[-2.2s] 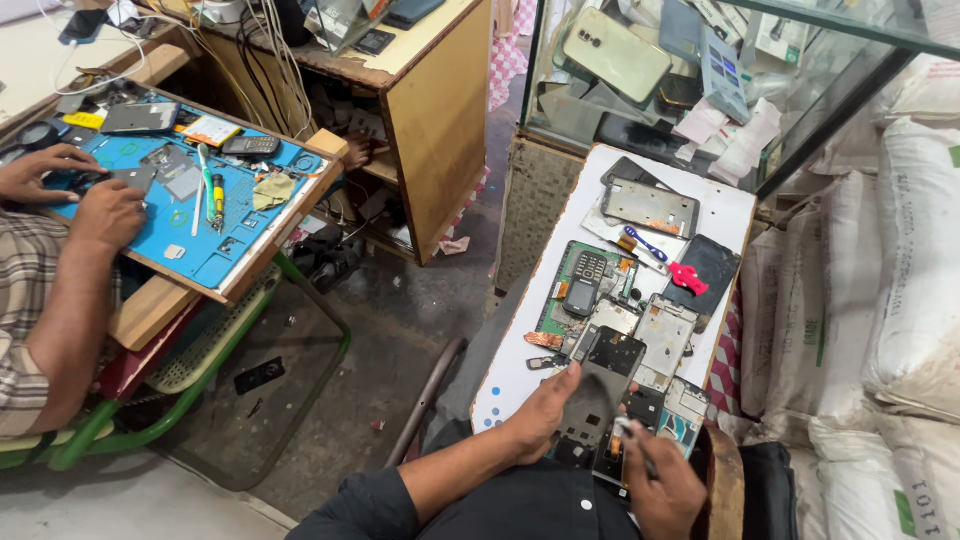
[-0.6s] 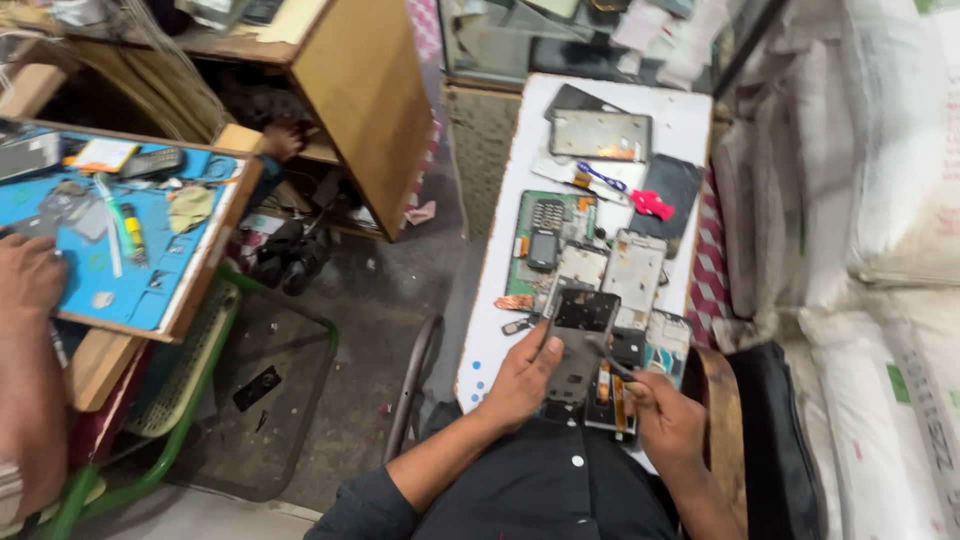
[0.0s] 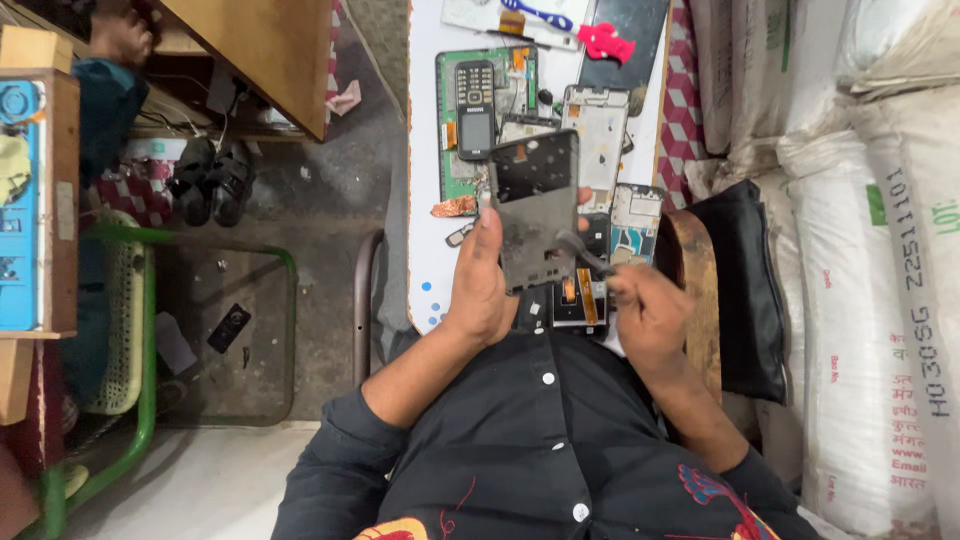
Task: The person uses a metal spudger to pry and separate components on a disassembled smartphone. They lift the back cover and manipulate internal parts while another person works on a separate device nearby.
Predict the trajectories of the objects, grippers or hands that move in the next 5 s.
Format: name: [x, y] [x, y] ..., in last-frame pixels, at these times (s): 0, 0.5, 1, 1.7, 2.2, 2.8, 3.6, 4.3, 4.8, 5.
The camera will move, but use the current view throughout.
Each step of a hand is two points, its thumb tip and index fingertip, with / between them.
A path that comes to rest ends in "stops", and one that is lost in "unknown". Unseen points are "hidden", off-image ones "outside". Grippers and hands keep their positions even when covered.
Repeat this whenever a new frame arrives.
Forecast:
black and gray smartphone panel: [535, 208] [484, 193] [493, 196] [561, 244] [553, 248] [538, 260] [534, 256] [531, 257] [548, 260] [548, 252]
slim dark gray hand tool: [590, 256] [544, 283] [551, 276] [617, 249] [611, 255] [604, 250] [599, 251] [596, 255] [601, 258] [589, 258]
left hand: [484, 208]/[559, 192] [413, 216]/[530, 175] [421, 197]/[539, 176] [523, 228]/[579, 242] [513, 220]/[574, 246] [478, 222]/[573, 233] [475, 218]/[565, 230] [471, 217]/[565, 223] [501, 233]/[578, 248] [508, 235]/[574, 241]
right hand: [605, 280]/[610, 273] [576, 294]/[581, 288] [583, 287]/[585, 280] [629, 269]/[630, 261] [623, 273]/[624, 263] [621, 273]/[624, 262] [613, 279]/[616, 267] [611, 282]/[612, 270] stops

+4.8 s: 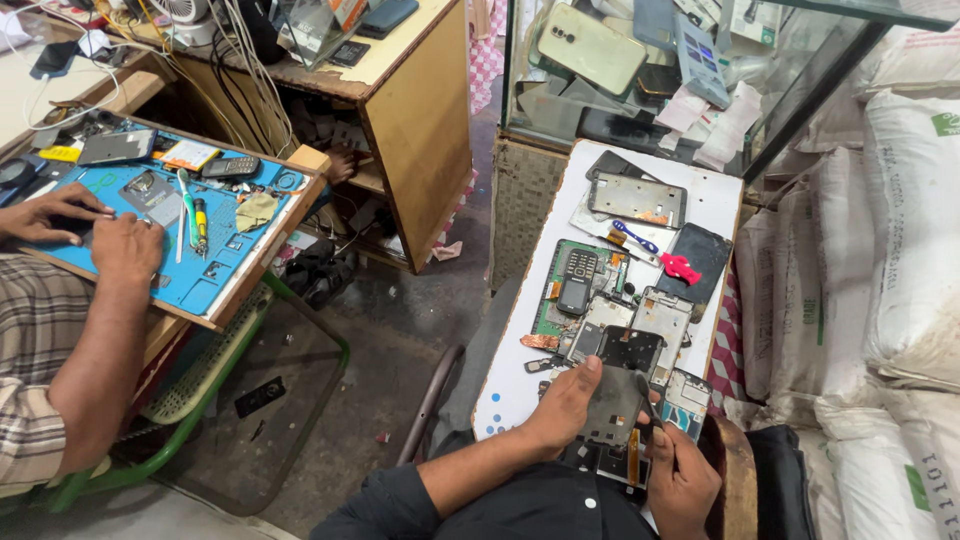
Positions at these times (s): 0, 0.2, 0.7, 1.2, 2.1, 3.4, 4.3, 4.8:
black and gray smartphone panel: [619, 387] [620, 381] [624, 382] [619, 382] [597, 368] [586, 364] stops
slim dark gray hand tool: [651, 409] [641, 407] [616, 423] [616, 424] [637, 415] [633, 409] [622, 416] [620, 417]
left hand: [592, 353]/[642, 387] [596, 356]/[639, 382] [597, 359]/[639, 373] [592, 362]/[635, 363] [589, 357]/[623, 354] [560, 361]/[605, 345] [540, 361]/[613, 347] [539, 359]/[609, 345]
right hand: [658, 431]/[659, 424] [654, 432]/[659, 425] [630, 442]/[635, 433] [634, 439]/[642, 429] [645, 439]/[650, 425] [635, 436]/[644, 411] [630, 440]/[637, 410] [630, 443]/[636, 415]

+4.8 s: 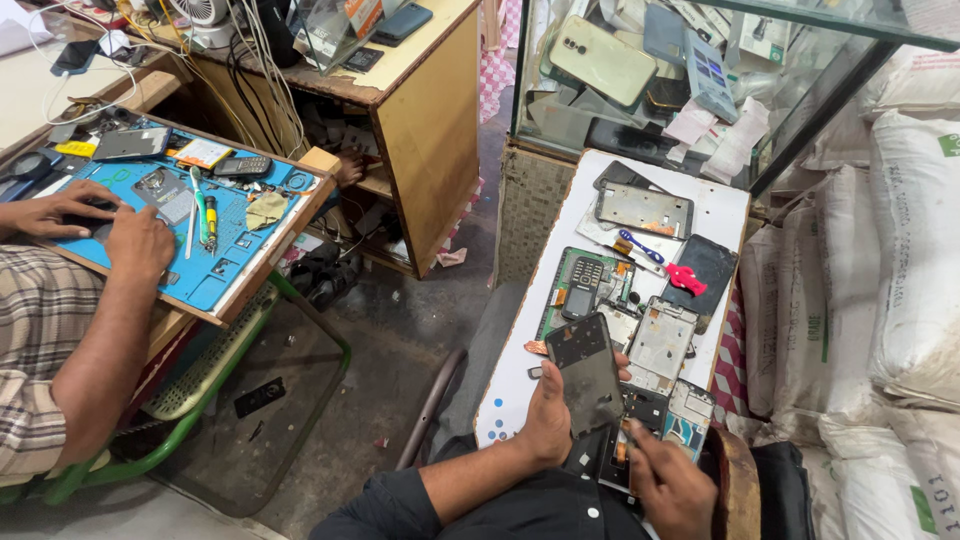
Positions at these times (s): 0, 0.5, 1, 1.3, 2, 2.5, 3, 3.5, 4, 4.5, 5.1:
black and gray smartphone panel: [586, 374] [589, 370] [602, 378] [595, 375] [592, 370] [590, 369] [588, 371] [586, 369] [587, 369] [579, 363] [604, 359]
slim dark gray hand tool: [619, 424] [630, 413] [623, 420] [617, 423] [606, 429] [601, 431] [598, 430] [607, 425] [628, 414] [607, 425] [647, 421]
left hand: [542, 362]/[611, 351] [543, 353]/[617, 351] [561, 360]/[632, 368] [550, 355]/[624, 362] [547, 350]/[620, 357] [542, 347]/[617, 355] [543, 344]/[612, 349] [543, 340]/[614, 356] [543, 345]/[615, 357] [534, 343]/[607, 348] [556, 342]/[629, 344]

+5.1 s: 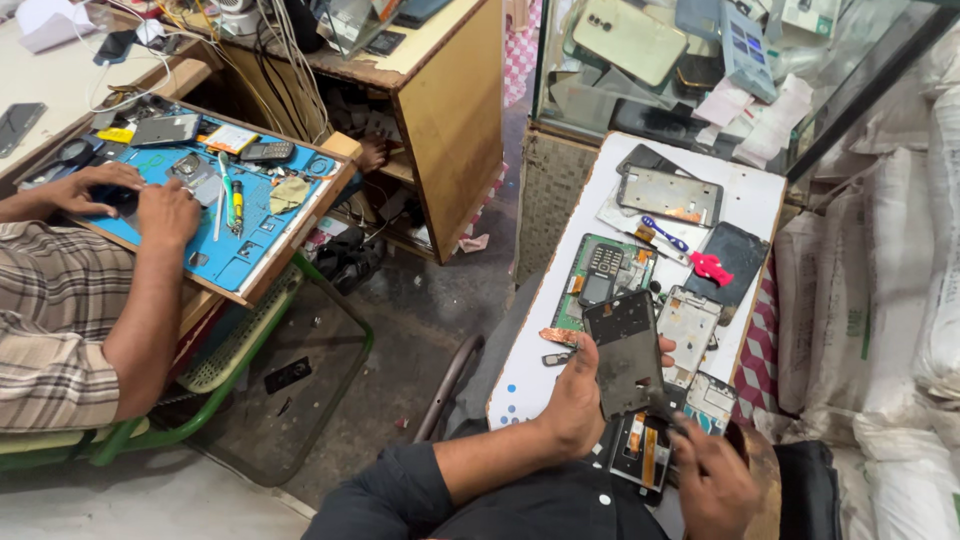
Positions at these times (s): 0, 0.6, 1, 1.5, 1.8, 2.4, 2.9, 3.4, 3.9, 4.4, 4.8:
slim dark gray hand tool: [669, 420] [658, 419] [663, 416] [637, 422] [630, 426] [622, 426] [630, 422] [664, 412] [621, 428] [657, 411] [660, 410]
left hand: [577, 334]/[653, 340] [589, 377]/[667, 350] [588, 376]/[665, 363] [581, 353]/[664, 364] [585, 355]/[660, 350] [566, 339]/[652, 348] [565, 335]/[648, 348] [565, 335]/[646, 347] [569, 336]/[644, 343] [571, 340]/[646, 352] [585, 349]/[660, 363]
right hand: [663, 440]/[673, 417] [665, 442]/[672, 419] [662, 443]/[669, 417] [652, 443]/[660, 419] [649, 446]/[658, 421] [643, 445]/[651, 422] [642, 445]/[651, 422] [662, 441]/[672, 415] [648, 446]/[657, 420] [655, 440]/[667, 418] [663, 441]/[672, 418]

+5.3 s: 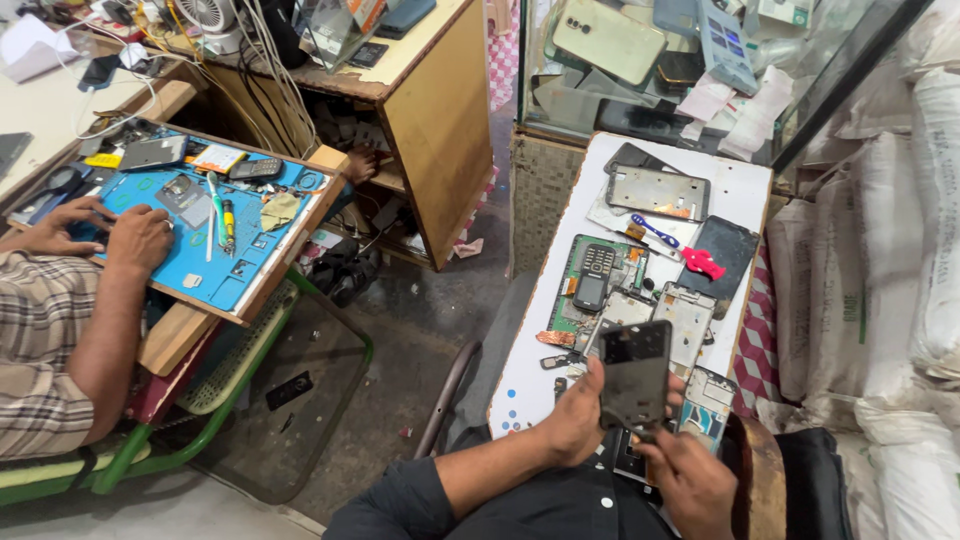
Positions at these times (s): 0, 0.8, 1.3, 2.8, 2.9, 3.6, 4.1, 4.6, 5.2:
black and gray smartphone panel: [633, 375] [643, 381] [652, 388] [666, 414] [667, 412] [651, 423] [651, 410] [645, 430] [634, 424]
slim dark gray hand tool: [630, 428] [643, 419] [690, 408] [708, 398] [681, 404] [720, 382] [692, 390] [702, 394] [711, 379]
left hand: [585, 356]/[662, 365] [599, 362]/[668, 373] [624, 378]/[666, 351] [656, 402]/[683, 355] [654, 405]/[686, 356] [650, 410]/[687, 360] [638, 383]/[677, 382] [642, 374]/[681, 376] [634, 360]/[673, 360]
right hand: [652, 443]/[662, 421] [661, 437]/[669, 417] [684, 429]/[694, 414] [698, 436]/[704, 414] [690, 441]/[694, 411] [706, 398]/[715, 374] [694, 379]/[686, 364] [696, 377]/[680, 369] [713, 370]/[688, 371]

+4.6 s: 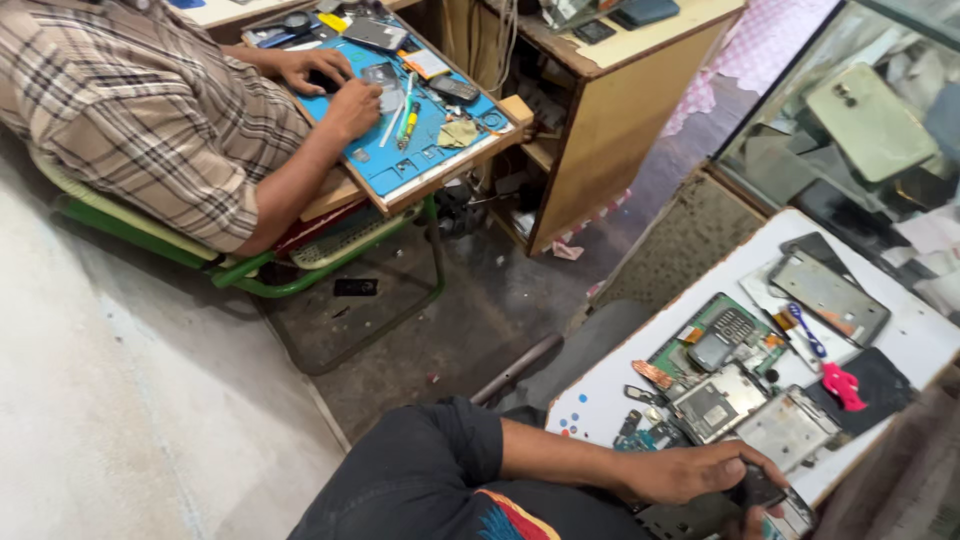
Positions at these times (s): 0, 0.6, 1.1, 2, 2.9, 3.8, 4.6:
black and gray smartphone panel: [713, 507] [703, 495] [700, 487] [698, 482] [708, 482] [717, 498] [729, 507]
slim dark gray hand tool: [749, 498] [765, 490] [770, 492] [761, 482] [730, 489] [755, 495] [759, 498]
left hand: [743, 454]/[775, 477] [740, 437]/[773, 457] [728, 425]/[767, 446] [729, 423]/[759, 442] [738, 431]/[780, 457] [739, 471]/[786, 459] [746, 498]/[791, 459]
right hand: [753, 480]/[734, 463] [775, 483]/[741, 468] [752, 493]/[735, 474] [742, 502]/[759, 476] [730, 501]/[743, 479] [747, 524]/[762, 502] [737, 527]/[755, 510]

